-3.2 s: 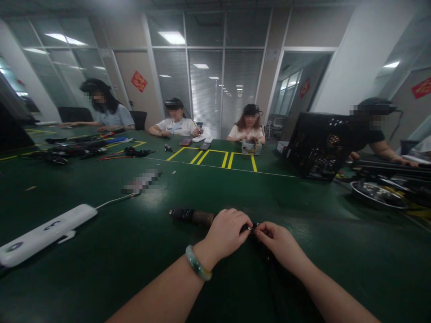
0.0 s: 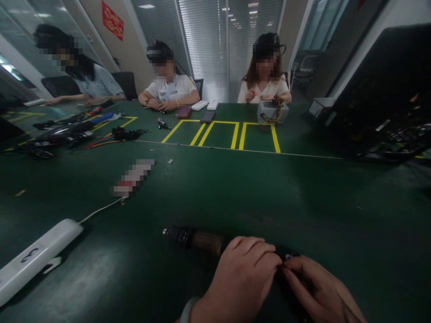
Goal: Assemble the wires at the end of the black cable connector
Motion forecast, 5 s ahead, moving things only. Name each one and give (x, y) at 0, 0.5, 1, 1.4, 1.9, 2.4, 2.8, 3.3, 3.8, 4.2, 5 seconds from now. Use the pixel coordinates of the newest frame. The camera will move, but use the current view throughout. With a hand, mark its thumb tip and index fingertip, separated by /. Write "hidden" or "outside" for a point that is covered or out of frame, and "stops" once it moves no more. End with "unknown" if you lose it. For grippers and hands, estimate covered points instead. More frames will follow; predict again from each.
black cylindrical connector with cable: (222, 245) (222, 245) (222, 245) (222, 245) (219, 247) (216, 252) (217, 253) (216, 250) (216, 253) (217, 253) (216, 247)
left hand: (278, 269)/(283, 266) (277, 270)/(281, 266) (278, 269)/(282, 265) (278, 271)/(284, 264) (279, 273)/(283, 269) (278, 274)/(280, 269) (276, 272)/(280, 267) (274, 268)/(278, 265) (274, 278)/(282, 277) (276, 274)/(278, 268) (272, 263)/(276, 258)
right hand: (287, 272)/(284, 277) (286, 273)/(282, 277) (286, 272)/(282, 276) (286, 272)/(282, 274) (289, 272)/(284, 276) (291, 273)/(284, 269) (287, 269)/(283, 264) (287, 272)/(282, 267) (288, 279)/(285, 279) (287, 274)/(283, 273) (285, 271)/(282, 268)

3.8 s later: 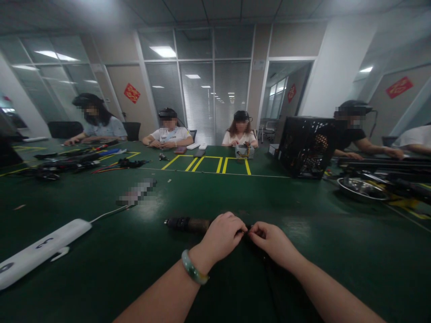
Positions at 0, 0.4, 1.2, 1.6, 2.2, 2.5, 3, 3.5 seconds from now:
left hand: (243, 233)/(247, 232) (244, 231)/(245, 228) (241, 226)/(243, 223) stops

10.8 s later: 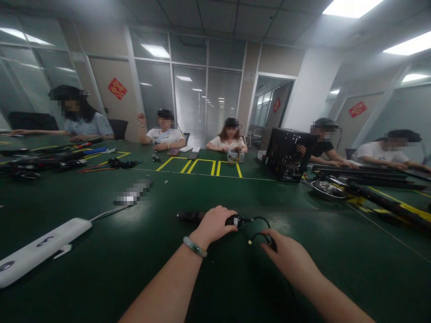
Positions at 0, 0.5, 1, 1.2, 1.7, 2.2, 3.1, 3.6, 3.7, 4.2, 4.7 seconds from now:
left hand: (239, 229)/(237, 214) (233, 227)/(233, 214) (241, 230)/(246, 217) (242, 227)/(245, 219) (240, 226)/(244, 221) (241, 227)/(242, 224) stops
right hand: (267, 245)/(263, 235) (251, 234)/(252, 238) (248, 233)/(248, 238) (247, 234)/(247, 237) (247, 226)/(247, 230) (247, 233)/(246, 234) (251, 227)/(253, 230) (249, 231)/(250, 233) stops

